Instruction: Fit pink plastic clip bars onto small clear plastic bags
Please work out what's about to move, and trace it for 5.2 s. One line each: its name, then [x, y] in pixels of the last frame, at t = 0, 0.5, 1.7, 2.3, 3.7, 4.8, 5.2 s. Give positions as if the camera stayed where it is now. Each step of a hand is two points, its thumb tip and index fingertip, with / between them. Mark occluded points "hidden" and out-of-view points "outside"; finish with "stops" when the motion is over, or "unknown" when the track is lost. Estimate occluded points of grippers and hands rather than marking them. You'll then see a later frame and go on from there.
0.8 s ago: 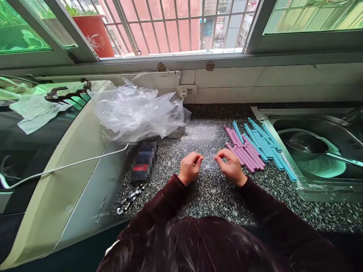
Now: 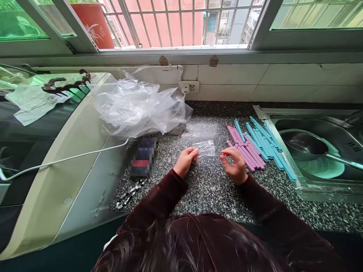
small clear plastic bag: [204, 149] [207, 155] [211, 158] [208, 165] stops
left hand: [200, 149]/[197, 156] [197, 146]/[198, 148] [206, 160]/[202, 162] stops
right hand: [221, 156]/[220, 154] [219, 158]/[215, 160] [221, 154]/[221, 158] [214, 160]/[215, 162] [211, 160]/[214, 164] stops

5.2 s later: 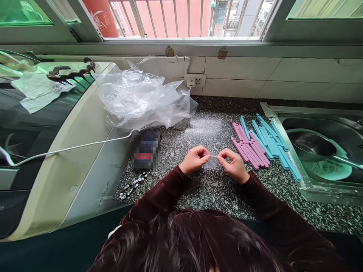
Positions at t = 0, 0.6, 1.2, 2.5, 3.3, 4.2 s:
small clear plastic bag: [213, 162] [213, 161] [213, 161] [216, 163] [213, 163] [208, 153]
left hand: [210, 156]/[207, 158] [211, 156]/[208, 157] [212, 156]/[209, 158] [212, 163]/[210, 166] [214, 157]/[212, 159] [207, 147]/[203, 150]
right hand: [217, 155]/[220, 161] [218, 156]/[221, 161] [217, 156]/[219, 160] [220, 154]/[221, 157] [214, 157]/[217, 161] [211, 160]/[214, 166]

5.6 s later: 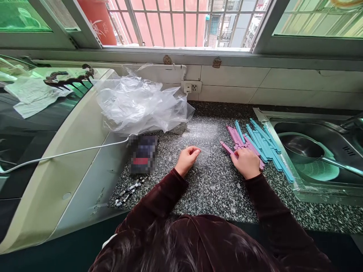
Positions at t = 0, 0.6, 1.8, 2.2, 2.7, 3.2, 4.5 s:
small clear plastic bag: [206, 156] [206, 159] [206, 162] [206, 163] [204, 164] stops
pink plastic clip bar: [229, 150] [212, 156] [210, 157] stops
left hand: [200, 150]/[200, 152] [202, 153]/[202, 156] [206, 151]/[201, 157] [207, 153]/[203, 159] [196, 146]/[202, 160] [200, 147]/[202, 159] [199, 147]/[200, 156]
right hand: [232, 153]/[235, 155] [215, 159]/[216, 160] [212, 161]/[214, 159] stops

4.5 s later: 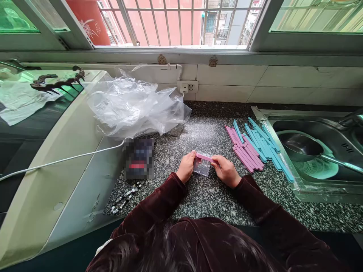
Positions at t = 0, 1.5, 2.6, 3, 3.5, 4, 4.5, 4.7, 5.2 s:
small clear plastic bag: [201, 166] [197, 160] [194, 159] [194, 160] [197, 161] [198, 159] [204, 164] stops
pink plastic clip bar: [206, 159] [208, 155] [218, 154] [217, 155] [220, 158] [222, 157] [222, 156] [221, 157] [217, 159]
left hand: [197, 149]/[199, 158] [190, 144]/[193, 153] [186, 141]/[188, 150] [187, 143]/[189, 154] [190, 144]/[193, 153] [196, 148]/[197, 152] [205, 157]/[204, 156] [205, 156]/[203, 154] [203, 155]/[202, 154]
right hand: [213, 162]/[211, 160] [219, 159]/[219, 156] [223, 157]/[225, 153] [222, 156]/[223, 154] [216, 160]/[217, 158] [219, 158]/[220, 157] [220, 157]/[221, 155] [217, 159]/[218, 157] [214, 161]/[215, 161]

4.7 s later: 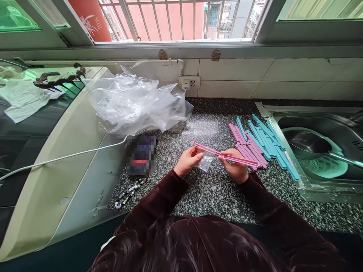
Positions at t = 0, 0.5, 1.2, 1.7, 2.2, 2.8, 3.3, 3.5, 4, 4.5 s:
pink plastic clip bar: [222, 155] [219, 157] [218, 157] [216, 157] [215, 156] [211, 156] [208, 155] stops
left hand: [206, 154]/[205, 151] [204, 152]/[203, 152] [202, 151]/[199, 157] [200, 149]/[196, 155] [201, 149]/[196, 159] [204, 151]/[199, 161] [208, 154]/[203, 160] [208, 155]/[204, 160] stops

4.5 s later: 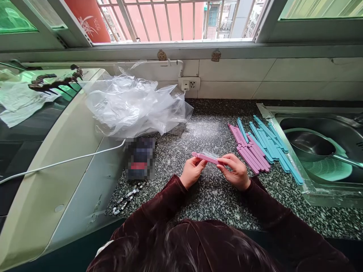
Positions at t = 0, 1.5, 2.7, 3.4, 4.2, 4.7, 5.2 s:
small clear plastic bag: [209, 161] [209, 165] [208, 163] [210, 166] [208, 169] [208, 167] [210, 159]
right hand: [218, 165]/[216, 161] [219, 165]/[214, 161] [219, 164]/[215, 160] [218, 165]/[218, 153] [213, 167]/[214, 163] [212, 167]/[213, 164] [215, 160]/[216, 159]

